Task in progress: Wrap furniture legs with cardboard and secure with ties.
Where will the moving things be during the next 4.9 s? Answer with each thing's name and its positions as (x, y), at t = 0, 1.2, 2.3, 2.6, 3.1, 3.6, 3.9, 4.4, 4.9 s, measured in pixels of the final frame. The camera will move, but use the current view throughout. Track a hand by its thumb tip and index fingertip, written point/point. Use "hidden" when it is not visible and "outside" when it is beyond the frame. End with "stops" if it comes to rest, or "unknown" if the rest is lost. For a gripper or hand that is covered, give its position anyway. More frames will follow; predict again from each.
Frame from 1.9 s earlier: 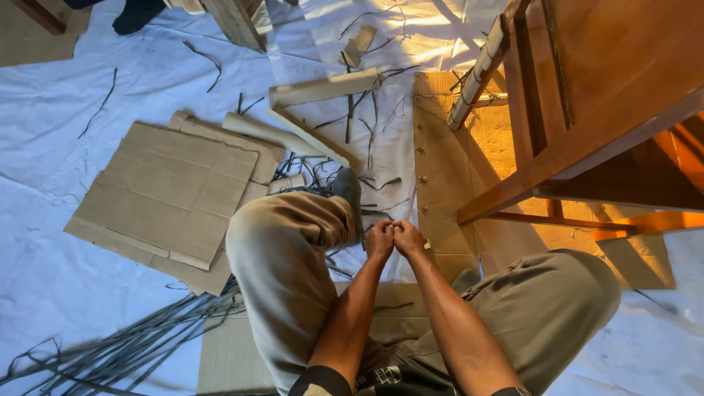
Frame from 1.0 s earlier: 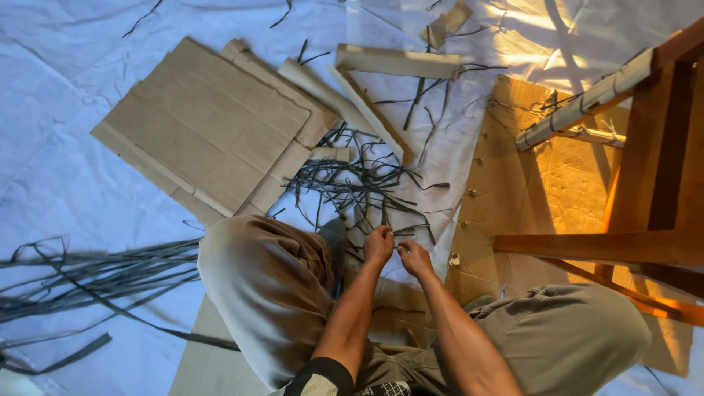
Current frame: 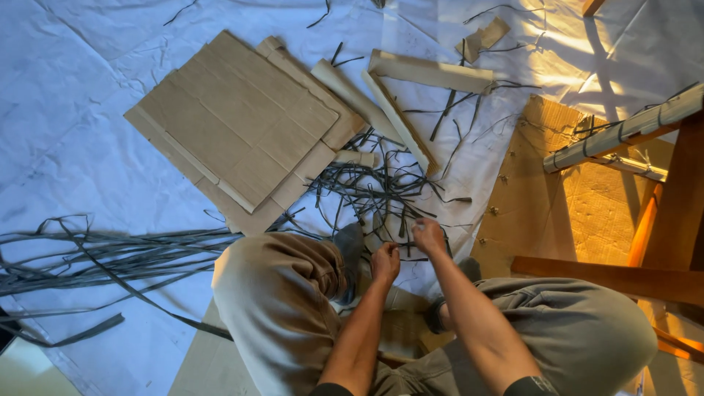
folded cardboard strip: (399, 121) (441, 193) (538, 276) (564, 301) (575, 320) (570, 300) (561, 296) (543, 293) (549, 284)
left hand: (396, 248)/(397, 246) (426, 239)/(424, 238) (512, 272)/(503, 278) (524, 298)/(507, 286) (554, 307)/(578, 276) (555, 303)/(572, 272) (542, 300)/(556, 268) (520, 298)/(534, 269) (446, 281)/(446, 263)
right hand: (415, 227)/(416, 223) (458, 240)/(454, 228) (538, 304)/(560, 301) (578, 317)/(592, 308) (583, 311)/(612, 323) (571, 308)/(591, 311) (558, 298)/(590, 306) (537, 294)/(579, 307) (448, 295)/(470, 298)

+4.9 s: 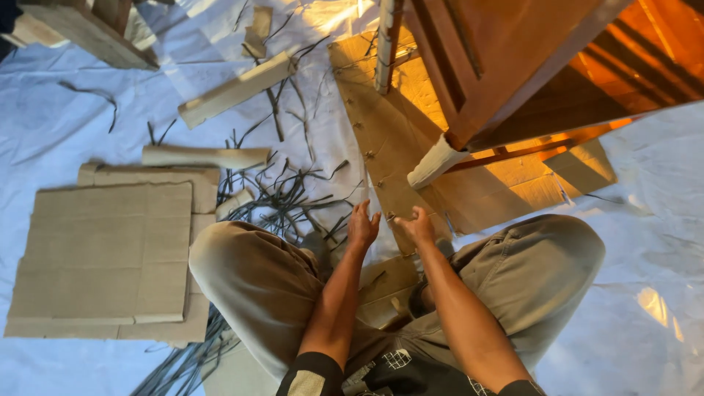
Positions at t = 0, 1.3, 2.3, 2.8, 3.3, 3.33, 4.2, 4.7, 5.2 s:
folded cardboard strip: (436, 162) (436, 162) (436, 162) (436, 162) (436, 162) (436, 162) (434, 148) (433, 146) (424, 152)
black plastic tie: hidden (339, 192) (389, 183) (409, 184) (410, 173) (415, 176) (435, 156) (428, 145) (422, 135)
left hand: (379, 213)/(369, 201) (347, 209)/(338, 201) (394, 176)/(386, 171) (411, 182)/(413, 181) (409, 171)/(403, 166) (412, 171)/(404, 159) (443, 167)/(439, 141) (438, 164)/(438, 136) (410, 131)/(410, 130)
right hand: (394, 221)/(414, 209) (370, 226)/(376, 216) (396, 189)/(392, 184) (406, 194)/(405, 197) (431, 188)/(426, 191) (437, 190)/(431, 191) (436, 157)/(443, 148) (414, 149)/(434, 152) (421, 149)/(434, 148)

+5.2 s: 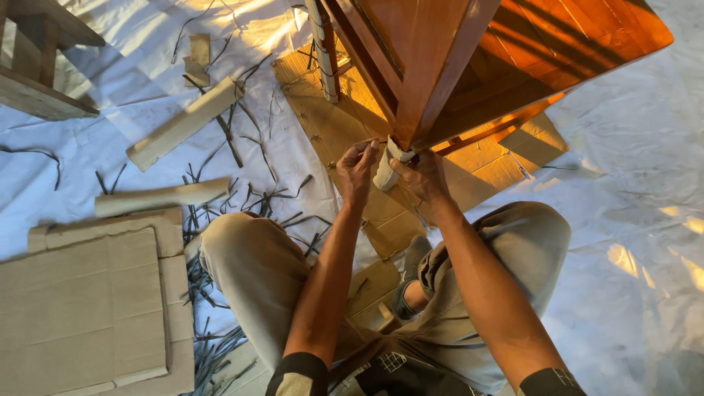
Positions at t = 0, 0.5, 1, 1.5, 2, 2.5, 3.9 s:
black plastic tie: (387, 146) (383, 164) (392, 166) (397, 165) stops
left hand: (375, 144)/(375, 143) (389, 166)/(390, 165) (399, 168)/(399, 168) (399, 168)/(398, 169) (396, 161)/(397, 161) (395, 165)/(394, 167) (396, 178)/(396, 175)
right hand: (389, 161)/(401, 157) (391, 158)/(415, 147) (408, 170)/(405, 171) (402, 185)/(399, 188) (399, 188)/(396, 190) (391, 197)/(389, 202) (396, 165)/(399, 167)

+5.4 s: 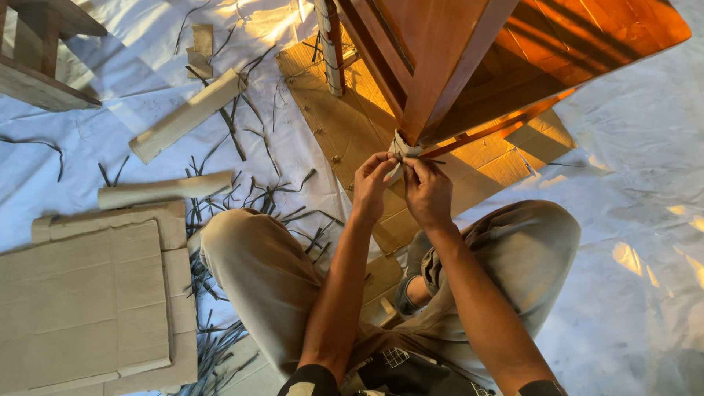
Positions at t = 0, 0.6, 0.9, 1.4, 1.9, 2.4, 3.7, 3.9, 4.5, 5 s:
left hand: (398, 161)/(399, 154) (396, 172)/(393, 171) (387, 167)/(388, 176) (372, 144)/(376, 149) (375, 131)/(379, 138) (367, 141)/(375, 147) (392, 155)/(391, 165) (394, 157)/(397, 164) (406, 161)/(401, 167) (401, 158)/(402, 162)
right hand: (403, 166)/(401, 162) (400, 167)/(401, 167) (400, 168)/(400, 167) (410, 166)/(409, 163) (415, 165)/(418, 165) (420, 159)/(421, 162) (402, 172)/(400, 161) (400, 169)/(402, 166) (405, 173)/(405, 174) (406, 167)/(405, 170)

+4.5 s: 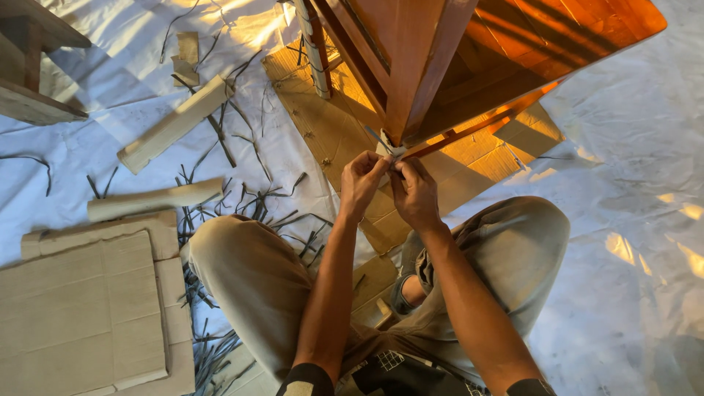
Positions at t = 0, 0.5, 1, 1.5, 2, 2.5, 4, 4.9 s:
left hand: (391, 160)/(387, 166) (387, 156)/(388, 161) (390, 153)/(391, 160) (389, 165)/(386, 156) (383, 152)/(380, 152) (379, 144)/(380, 146) (359, 157)/(364, 158) (336, 232)/(328, 225)
right hand: (391, 171)/(391, 172) (392, 165)/(392, 168) (390, 165)/(389, 162) (389, 168)/(383, 166) (400, 168)/(400, 166) (401, 172)/(404, 176) (379, 194)/(383, 194) (354, 223)/(356, 221)

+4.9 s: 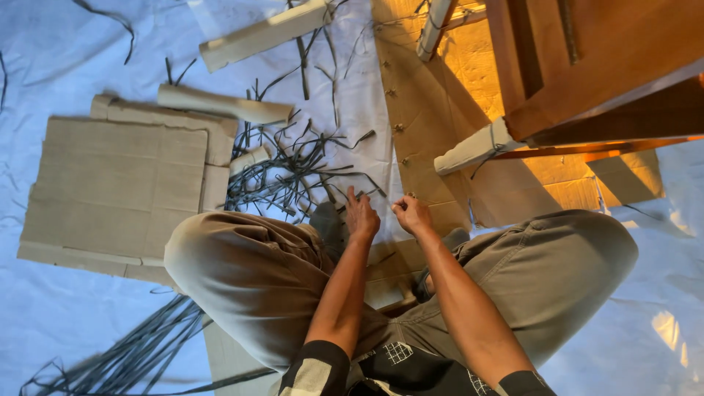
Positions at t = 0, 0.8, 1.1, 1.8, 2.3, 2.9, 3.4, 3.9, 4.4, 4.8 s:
black plastic tie: (357, 179) (382, 177) (405, 175) (431, 162) (472, 210) (494, 185) (475, 162) (458, 171) stops
short black plastic tie: hidden (379, 158) (392, 153) (376, 149) hidden hidden hidden hidden hidden hidden
left hand: (374, 211)/(368, 202) (382, 167)/(374, 163) (397, 158)/(389, 153) (381, 144)/(372, 141) (421, 168)/(419, 157) (456, 143)/(475, 128) (442, 152)/(439, 151) (451, 168)/(449, 171) (455, 176)/(450, 179) (454, 181)/(449, 181)
right hand: (394, 208)/(395, 207) (398, 195)/(398, 194) (411, 178)/(409, 168) (447, 177)/(443, 183) (508, 183)/(504, 189) (489, 148)/(496, 130) (492, 156)/(488, 162) (474, 176)/(471, 177) (456, 185)/(456, 187) (442, 191)/(443, 197)

